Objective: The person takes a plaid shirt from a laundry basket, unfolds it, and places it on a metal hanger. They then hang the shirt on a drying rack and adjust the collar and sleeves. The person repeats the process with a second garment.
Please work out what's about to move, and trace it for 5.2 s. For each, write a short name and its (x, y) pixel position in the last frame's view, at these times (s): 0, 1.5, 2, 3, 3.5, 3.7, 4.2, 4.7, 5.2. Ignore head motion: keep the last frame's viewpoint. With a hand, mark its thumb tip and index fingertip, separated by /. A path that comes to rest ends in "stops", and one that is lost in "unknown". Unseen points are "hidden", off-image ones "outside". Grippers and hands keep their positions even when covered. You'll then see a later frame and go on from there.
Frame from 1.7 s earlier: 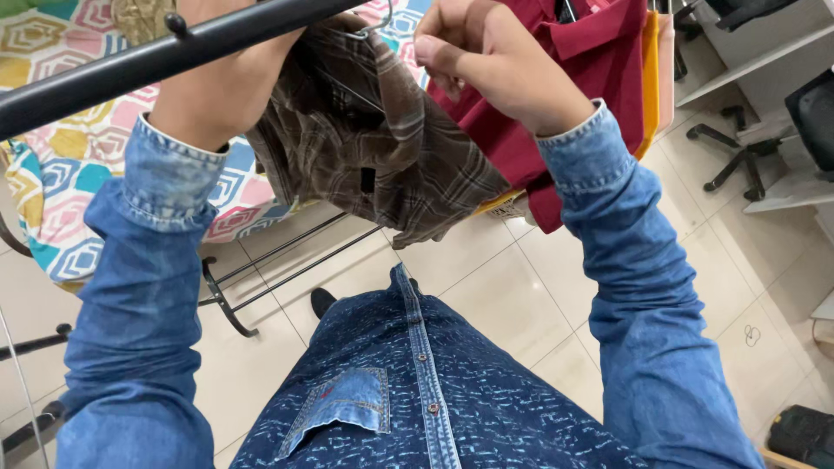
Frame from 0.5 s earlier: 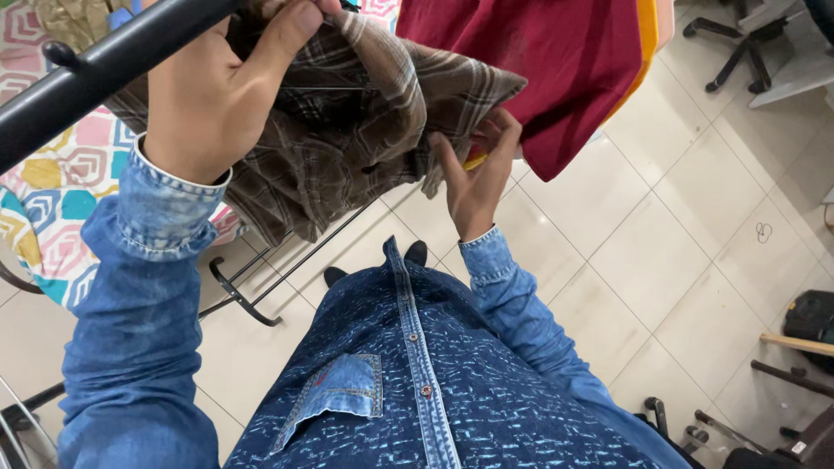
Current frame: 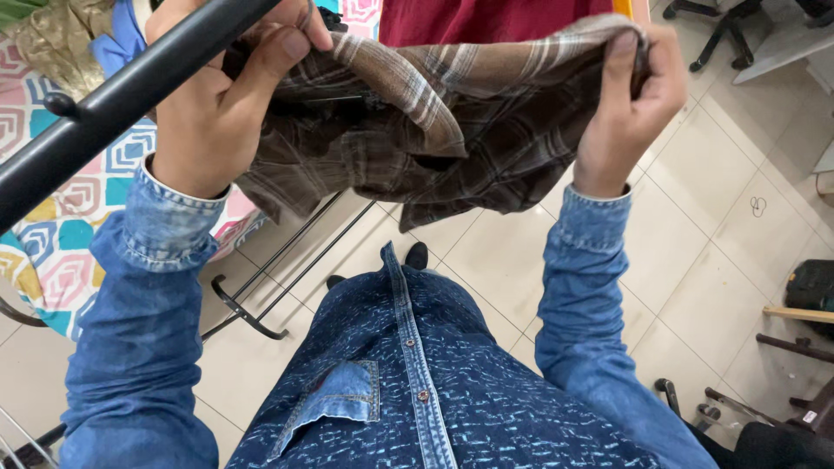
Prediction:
brown plaid shirt: (410, 124) (357, 124) (361, 122) (413, 106) (402, 116) (400, 117) (324, 145) (321, 136) (296, 138)
metal wire hanger: (332, 94) (306, 82) (307, 80) (306, 28) (314, 58) (315, 61) (292, 74) (357, 33) (358, 26)
left hand: (299, 41)/(296, 41) (277, 39)/(281, 34) (273, 43)/(281, 27) (298, 34)/(294, 31) (290, 39)/(291, 26) (292, 41)/(293, 28) (233, 57)/(244, 39) (70, 78)/(167, 101) (76, 51)/(78, 83)
right hand: (612, 40)/(597, 60) (531, 87)/(542, 92) (488, 93)/(509, 93) (590, 57)/(602, 44) (570, 61)/(559, 51) (570, 42)/(551, 40) (423, 100)/(417, 76) (438, 47)/(434, 48) (453, 45)/(441, 39)

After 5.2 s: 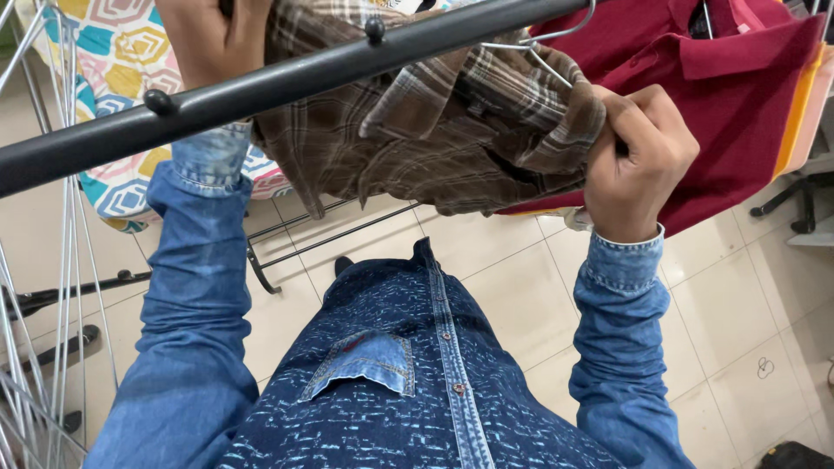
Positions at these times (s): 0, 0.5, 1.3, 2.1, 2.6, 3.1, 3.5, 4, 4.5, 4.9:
brown plaid shirt: (424, 128) (468, 141) (452, 128) (481, 127) (512, 114) (526, 85) (531, 79) stops
metal wire hanger: (528, 55) (616, 52) (602, 61) (746, 8) outside outside outside outside outside outside
left hand: outside/(256, 6) (391, 64)/(371, 25) (319, 52)/(323, 31) outside outside outside outside outside outside outside
right hand: (603, 103)/(595, 94) (597, 107)/(601, 96) (614, 119)/(618, 126) (632, 138)/(640, 157) (675, 135)/(672, 148) (650, 114)/(656, 126) (667, 123)/(659, 137) (666, 129)/(659, 141) (665, 127)/(657, 139) (661, 117)/(659, 125)

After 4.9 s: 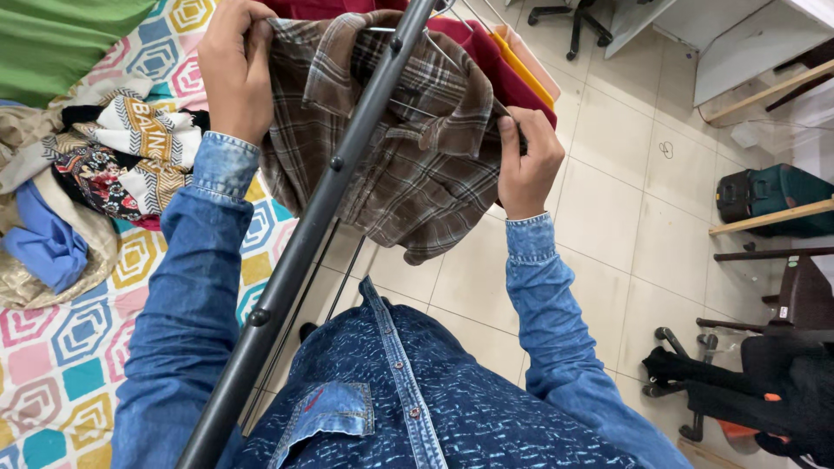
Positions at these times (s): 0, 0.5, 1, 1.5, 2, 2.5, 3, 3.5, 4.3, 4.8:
brown plaid shirt: (388, 141) (391, 143) (388, 141) (388, 159) (370, 171) (345, 190) (436, 414) stops
metal wire hanger: (422, 42) (421, 41) (421, 39) (432, 60) (397, 82) (397, 82) (397, 82) hidden hidden hidden
left hand: (261, 27)/(264, 22) (281, 44)/(292, 32) (278, 35)/(285, 20) (264, 65)/(250, 38) (234, 156)/(214, 124) (172, 235)/(140, 223) (347, 299)/(348, 309) (460, 312)/(448, 273) (506, 311)/(479, 292) (492, 265)/(465, 261)
right hand: (502, 114)/(505, 115) (512, 92)/(518, 83) (515, 94)/(525, 89) (515, 157)/(519, 148) (503, 185)/(508, 188) (474, 246)/(479, 237) (451, 310)/(453, 301) (501, 327)/(507, 307) (527, 287)/(526, 258) (506, 252)/(500, 231)

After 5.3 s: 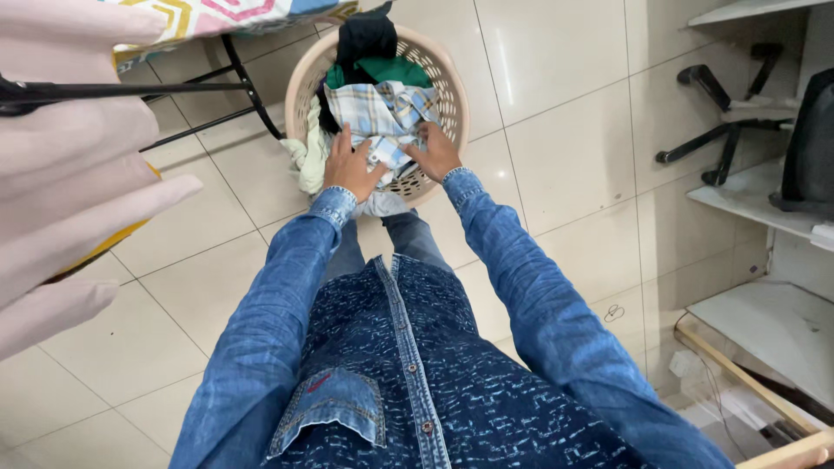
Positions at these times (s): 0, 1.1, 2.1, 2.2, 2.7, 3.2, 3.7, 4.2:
light blue and white plaid shirt: (382, 120) (402, 133) outside outside (346, 151) (258, 235) (259, 231) (250, 154)
left hand: (387, 164)/(369, 131) (395, 170)/(381, 141) (276, 12)/outside (237, 30)/outside (209, 227)/(199, 178) (58, 391)/(61, 328) (107, 400)/(59, 377) (270, 299)/(197, 276)
right hand: (402, 146)/(422, 124) (413, 131)/(412, 143) (396, 151)/(395, 91) (397, 153)/(395, 106) (456, 160)/(419, 104) (341, 239)/(336, 206) (289, 259)/(263, 226) (205, 177)/(131, 171)

